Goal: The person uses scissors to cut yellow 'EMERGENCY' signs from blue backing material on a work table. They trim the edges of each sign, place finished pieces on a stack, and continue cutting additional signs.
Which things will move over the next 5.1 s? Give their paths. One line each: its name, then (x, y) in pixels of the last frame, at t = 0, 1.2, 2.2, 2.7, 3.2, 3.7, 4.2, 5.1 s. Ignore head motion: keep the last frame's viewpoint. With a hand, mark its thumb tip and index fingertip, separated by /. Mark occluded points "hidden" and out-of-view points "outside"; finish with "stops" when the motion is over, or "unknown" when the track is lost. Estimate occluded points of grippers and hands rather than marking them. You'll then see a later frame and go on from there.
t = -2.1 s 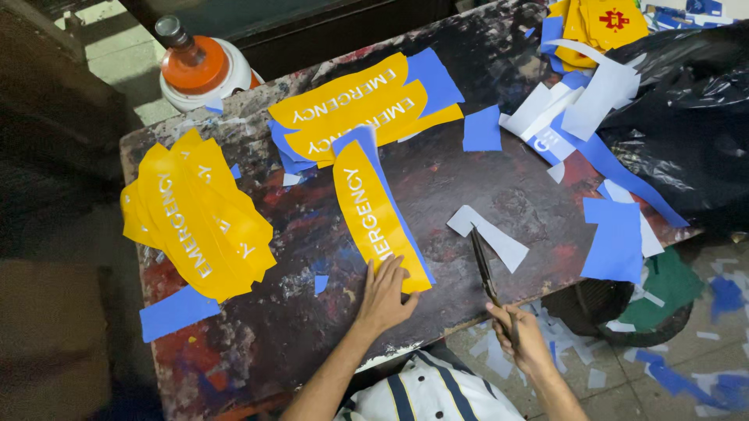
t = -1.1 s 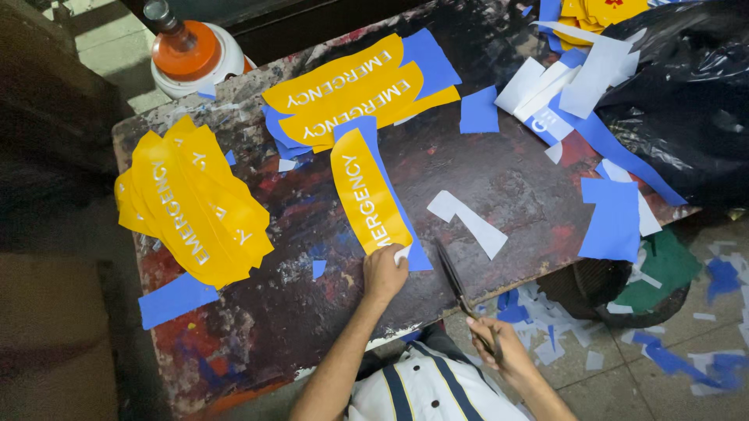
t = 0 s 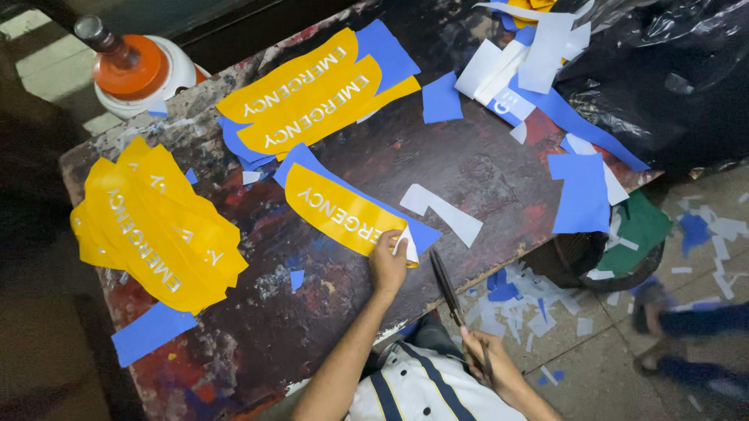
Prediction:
large metal scissors: (456, 313) (428, 283) (433, 311) (428, 316) (421, 316) (423, 321) (415, 325) (406, 330)
single yellow EMERGENCY sign: (345, 214) (341, 212) (336, 216) (331, 216) (333, 218) (329, 219) stops
left hand: (405, 241)/(398, 233) (403, 242)/(399, 235) (382, 263)/(380, 248) (372, 272)/(372, 258) (376, 261)/(372, 261) (366, 270)/(361, 272) (363, 271)/(355, 255) (361, 275)/(359, 268)
right hand: (465, 328)/(467, 352) (426, 299)/(439, 317) (442, 320)/(450, 344) (435, 327)/(448, 350) (426, 328)/(440, 351) (428, 333)/(440, 358) (421, 337)/(430, 362) (406, 345)/(423, 369)

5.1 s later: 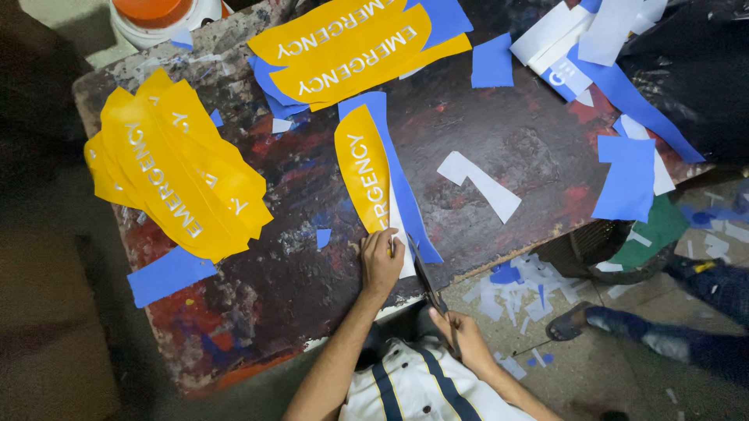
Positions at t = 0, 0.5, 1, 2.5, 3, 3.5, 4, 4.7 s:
large metal scissors: (434, 298) (432, 299) (430, 284) (428, 267) (429, 269) (433, 282) (419, 272) (405, 258)
single yellow EMERGENCY sign: (366, 179) (365, 178) (359, 181) (353, 182) (364, 190) (355, 203) (351, 204) (351, 208)
left hand: (396, 239)/(396, 231) (395, 239)/(395, 232) (395, 240)/(395, 232) (391, 240)/(392, 230) (397, 212)/(377, 201) (378, 234)/(363, 204) stops
right hand: (433, 313)/(448, 337) (431, 315)/(444, 337) (434, 296)/(447, 317) (430, 280)/(447, 299) (429, 284)/(446, 300) (437, 297)/(454, 315) (419, 283)/(433, 302) (403, 269)/(420, 289)

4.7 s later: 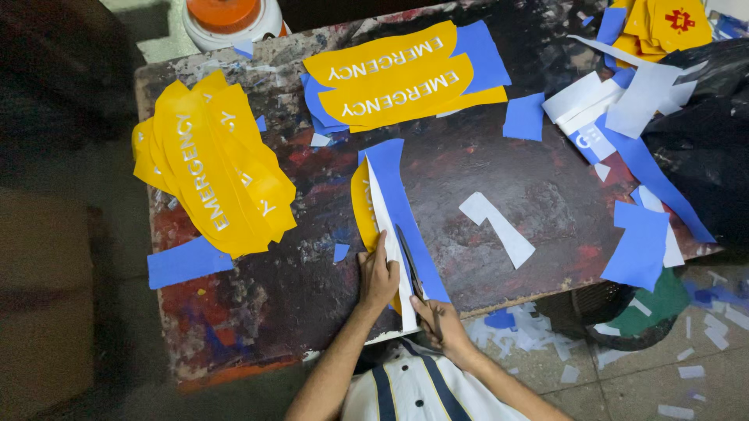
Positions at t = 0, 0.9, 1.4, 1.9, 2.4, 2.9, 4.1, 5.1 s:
large metal scissors: (418, 288) (410, 270) (410, 270) (410, 290) (404, 283) (400, 275) (395, 251) (414, 221)
single yellow EMERGENCY sign: (373, 230) (376, 241) (385, 256) (382, 277) (379, 279) (377, 277) (383, 279) (375, 276)
left hand: (391, 259)/(383, 231) (394, 271)/(387, 241) (394, 204)/(376, 192) (375, 231)/(368, 218) (375, 230)/(368, 215) (374, 229)/(367, 214) (373, 232)/(368, 215) (360, 226)/(359, 216)
right hand: (414, 298)/(427, 321) (410, 279)/(418, 302) (410, 282)/(416, 304) (416, 299)/(422, 324) (407, 292)/(410, 320) (399, 287)/(407, 311) (397, 259)/(411, 282) (412, 228)/(422, 247)

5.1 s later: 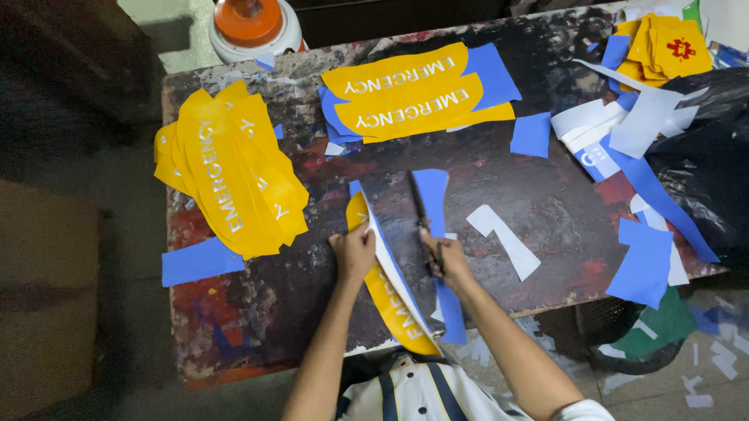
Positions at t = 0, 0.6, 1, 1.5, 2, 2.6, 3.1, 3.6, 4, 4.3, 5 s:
large metal scissors: (425, 227) (515, 252) (485, 276) (463, 304) (463, 312) (439, 280) (471, 271) (546, 235) (430, 207) (397, 183) (396, 192)
single yellow EMERGENCY sign: (385, 278) (329, 234) (345, 255) (328, 255) (347, 271) (345, 271) (366, 264) (342, 250) (209, 169) (210, 175) (211, 174)
long blue backing strip: (440, 251) (492, 253) (492, 253) (492, 253) (492, 253) (492, 253) (492, 253) (492, 253) (492, 253) (492, 253) (584, 328)
left hand: (373, 229)/(372, 219) (361, 251)/(368, 234) (444, 266)/(422, 240) (394, 245)/(396, 230) (417, 244)/(412, 234) (415, 242)/(408, 234) (390, 249)/(379, 231) (316, 261)/(308, 255) (221, 189)/(208, 184) (273, 215)/(243, 196) (505, 360)/(519, 342)
right hand: (423, 233)/(432, 252) (512, 270)/(517, 290) (483, 292)/(491, 314) (462, 317)/(471, 339) (464, 324)/(471, 348) (438, 291)/(447, 314) (470, 288)/(475, 311) (533, 254)/(544, 275) (428, 230)/(438, 236) (405, 217)/(404, 209) (554, 298)/(559, 273)

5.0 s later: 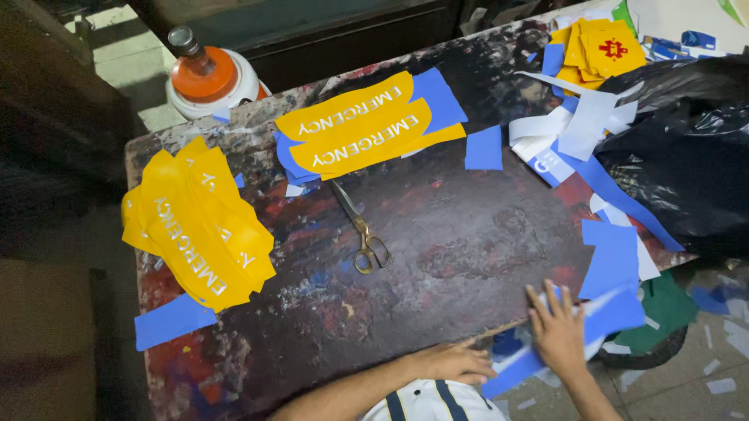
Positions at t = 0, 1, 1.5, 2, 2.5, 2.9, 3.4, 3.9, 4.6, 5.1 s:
large metal scissors: (359, 227) (377, 229) (546, 223) (550, 231) (529, 262) (492, 288) (498, 277) (526, 270) (479, 278) (502, 283)
double EMERGENCY sign sheet on blue backing: (360, 123) (358, 119) (367, 159) (386, 208) (389, 218) (389, 215) (413, 256) (426, 253) (417, 231) (418, 234)
double EMERGENCY sign sheet on blue backing: hidden hidden hidden hidden hidden (383, 272) (383, 272) (369, 260) (205, 192) (209, 199)
left hand: (486, 385)/(499, 364) (298, 151)/(285, 149) (349, 235)/(350, 229) (391, 288)/(375, 265) (389, 289)/(386, 284) (407, 277)/(405, 273) (383, 275)/(368, 261) (357, 248)/(353, 248) (222, 214)/(191, 211) (433, 305)/(420, 273)
right hand: (530, 312)/(530, 286) (391, 254)/(400, 234) (536, 256)/(559, 245) (544, 257)/(555, 251) (523, 290)/(528, 289) (488, 322)/(493, 324) (485, 291)/(493, 304) (511, 289)/(512, 291) (461, 297)/(468, 301) (481, 316)/(503, 325)

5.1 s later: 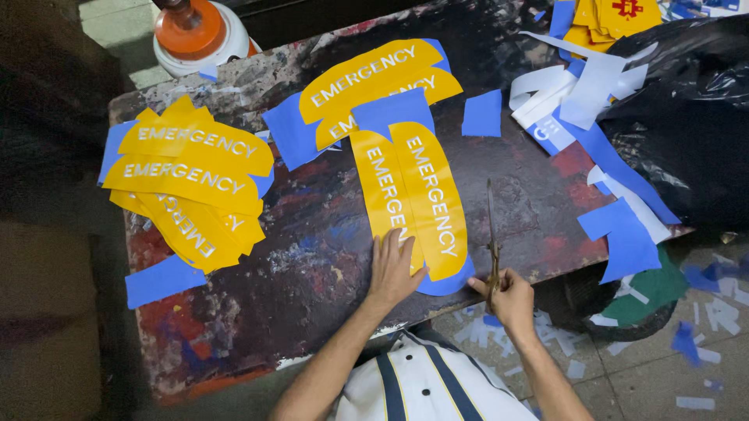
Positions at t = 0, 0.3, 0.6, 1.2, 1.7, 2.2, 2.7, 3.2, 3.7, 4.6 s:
large metal scissors: (494, 248) (440, 228) (442, 232) (452, 224) (461, 226) (458, 224) (460, 221) (475, 263) (459, 364) (429, 324)
left hand: (425, 270)/(412, 238) (423, 269)/(412, 241) (418, 261)/(411, 240) (406, 251)/(411, 236) (413, 239)/(401, 227) (407, 246)/(405, 225) (410, 255)/(410, 230) (412, 272)/(404, 228) (413, 270)/(400, 225) (412, 269)/(399, 224)
right hand: (472, 281)/(493, 289) (428, 269)/(452, 267) (433, 266)/(452, 262) (452, 253)/(453, 258) (457, 253)/(454, 257) (451, 254)/(456, 259) (441, 255)/(457, 260) (471, 292)/(479, 304) (482, 386)/(476, 409) (433, 345)/(433, 366)

